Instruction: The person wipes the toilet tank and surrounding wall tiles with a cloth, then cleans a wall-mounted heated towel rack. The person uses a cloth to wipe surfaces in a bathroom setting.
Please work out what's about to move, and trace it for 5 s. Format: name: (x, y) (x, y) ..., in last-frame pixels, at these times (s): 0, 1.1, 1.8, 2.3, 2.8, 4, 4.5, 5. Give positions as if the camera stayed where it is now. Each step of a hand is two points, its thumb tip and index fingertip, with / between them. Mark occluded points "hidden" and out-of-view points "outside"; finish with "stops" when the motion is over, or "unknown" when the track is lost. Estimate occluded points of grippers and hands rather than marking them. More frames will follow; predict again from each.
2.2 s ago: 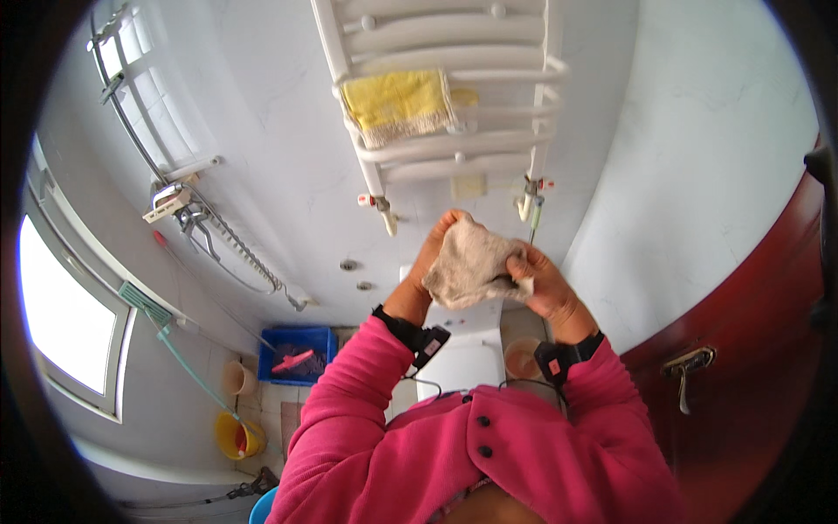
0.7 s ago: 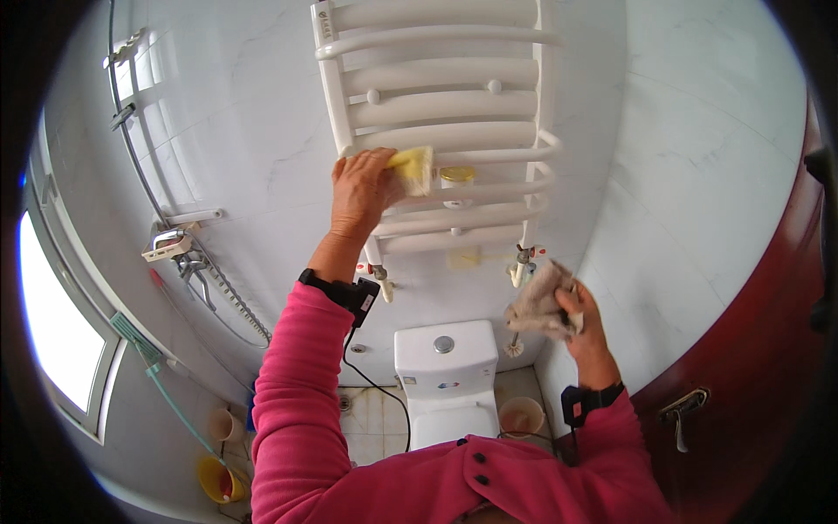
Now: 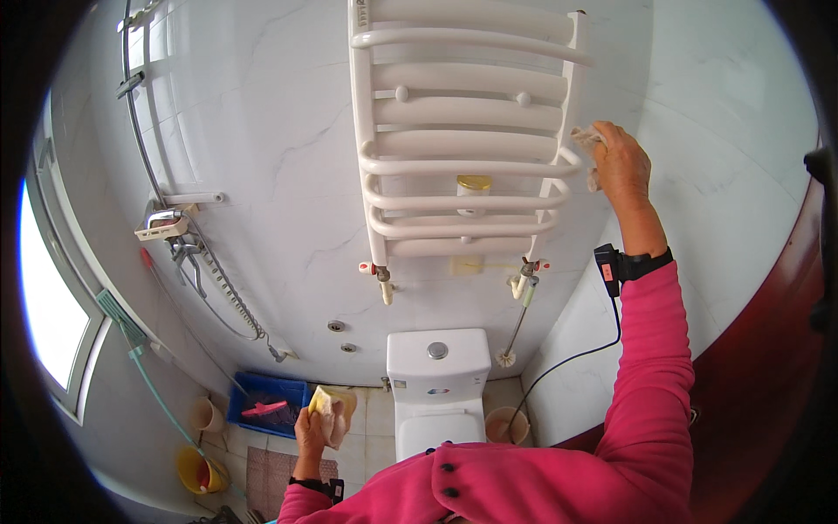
beige cleaning cloth: (588, 147) (552, 136) (477, 130) (573, 123) (548, 134) (513, 128) (425, 135) (495, 129)
yellow and white cloth: (333, 414) (353, 418) (368, 410) (371, 409) (368, 393) (354, 157) stops
left hand: (314, 412)/(318, 410) (334, 412)/(337, 412) (351, 404)/(354, 403) (351, 403)/(355, 402) (348, 385)/(351, 384) (380, 113)/(359, 110) stops
right hand: (604, 143)/(600, 126) (563, 141)/(553, 135) (482, 135)/(474, 130) (587, 115)/(585, 104) (554, 122)/(548, 109) (523, 117)/(515, 102) (428, 112)/(425, 105) (493, 108)/(489, 101)

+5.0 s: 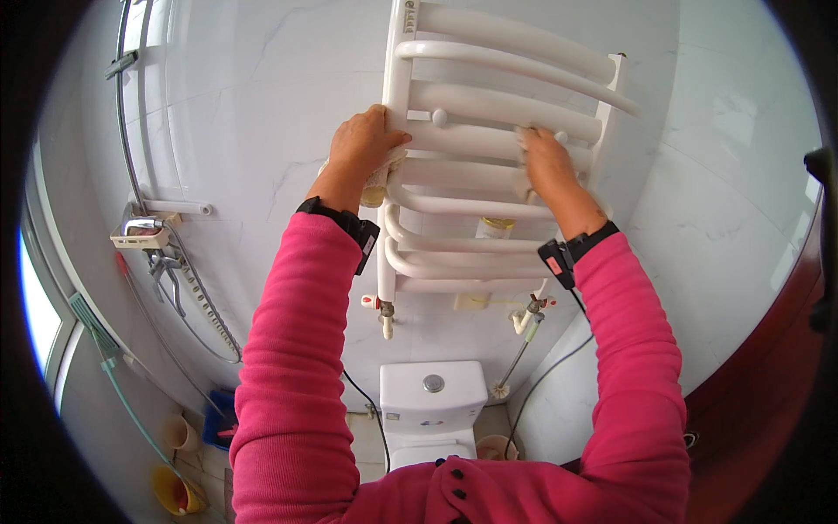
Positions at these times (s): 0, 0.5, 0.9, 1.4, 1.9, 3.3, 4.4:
beige cleaning cloth: (524, 165) (542, 158) (462, 152) (511, 187) (495, 136) (493, 120) (461, 114)
right hand: (525, 142)/(520, 134) (548, 141)/(540, 124) (468, 141)/(451, 125) (521, 184)/(511, 186) (502, 105)/(493, 84) (495, 96)/(486, 80) (477, 90)/(480, 85)

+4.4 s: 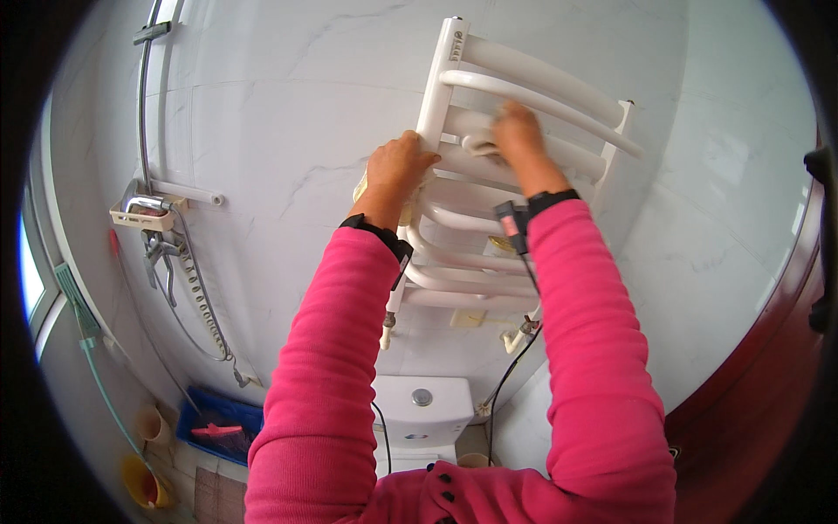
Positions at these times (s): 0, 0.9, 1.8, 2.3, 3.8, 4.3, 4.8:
beige cleaning cloth: (482, 141) (478, 184) (458, 174) (490, 179) (537, 207) (571, 221) (534, 200)
right hand: (499, 122)/(501, 117) (482, 166)/(474, 153) (461, 160)/(446, 146) (502, 171)/(489, 153) (538, 204)/(520, 195) (572, 211)/(561, 205) (549, 190)/(535, 175)

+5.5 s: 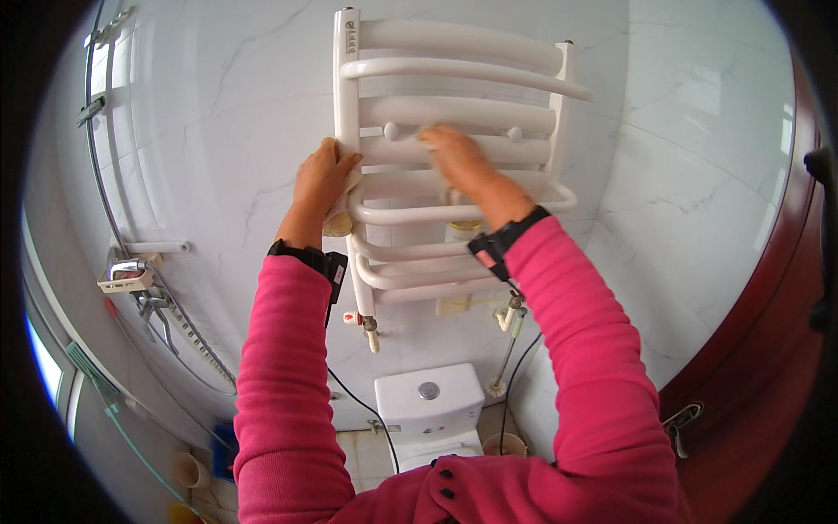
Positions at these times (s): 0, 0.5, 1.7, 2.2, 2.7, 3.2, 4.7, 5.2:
beige cleaning cloth: (440, 168) (502, 170) (461, 134) (533, 176) (492, 182) (407, 182) (571, 323) (570, 321)
yellow and white cloth: (340, 214) (337, 214) (343, 217) (344, 215) (348, 217) (350, 218) (324, 220) (328, 222)
left hand: (354, 155)/(337, 160) (357, 156)/(335, 160) (365, 158)/(341, 162) (367, 158)/(341, 160) (371, 157)/(346, 159) (370, 155)/(345, 161) (351, 153)/(325, 159) (354, 154)/(327, 158)
right hand: (438, 149)/(427, 140) (513, 148)/(503, 138) (457, 95)/(457, 105) (536, 156)/(523, 148) (492, 168)/(490, 165) (410, 173)/(405, 171) (583, 317)/(583, 305) (581, 317)/(582, 301)

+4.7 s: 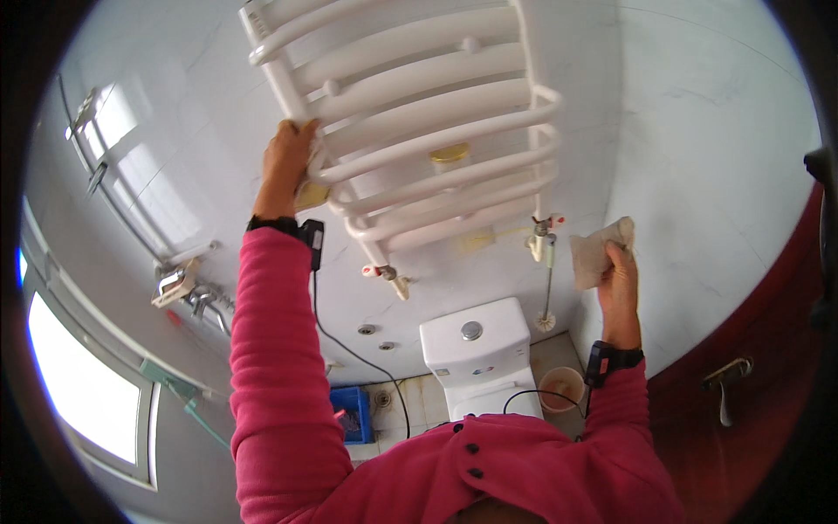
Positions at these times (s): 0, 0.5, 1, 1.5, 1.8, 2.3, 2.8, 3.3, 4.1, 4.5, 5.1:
beige cleaning cloth: (598, 252) (596, 249) (564, 232) (521, 169) (517, 166) (526, 185) (534, 227) (553, 180) (535, 240) (538, 193) (394, 226)
right hand: (611, 244)/(613, 228) (608, 244)/(610, 224) (567, 249)/(569, 224) (524, 191)/(522, 167) (517, 186)/(513, 164) (536, 203)/(529, 178) (546, 225)/(548, 200) (570, 195)/(555, 166) (543, 240)/(544, 209) (546, 210)/(540, 180) (404, 247)/(386, 231)

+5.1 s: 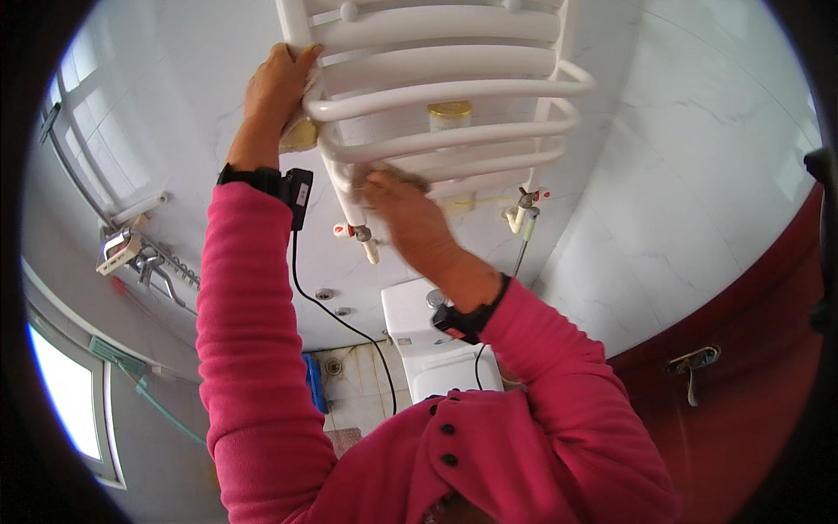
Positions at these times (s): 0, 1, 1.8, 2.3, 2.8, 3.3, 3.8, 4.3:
beige cleaning cloth: (388, 181) (456, 258) (348, 144) (475, 132) (466, 138) (382, 135) (596, 139) (376, 90)
right hand: (397, 206)/(378, 186) (464, 253)/(447, 230) (354, 176)/(336, 159) (479, 144)/(468, 125) (477, 143)/(467, 130) (377, 167)/(365, 154) (601, 136)/(610, 102) (372, 131)/(357, 108)

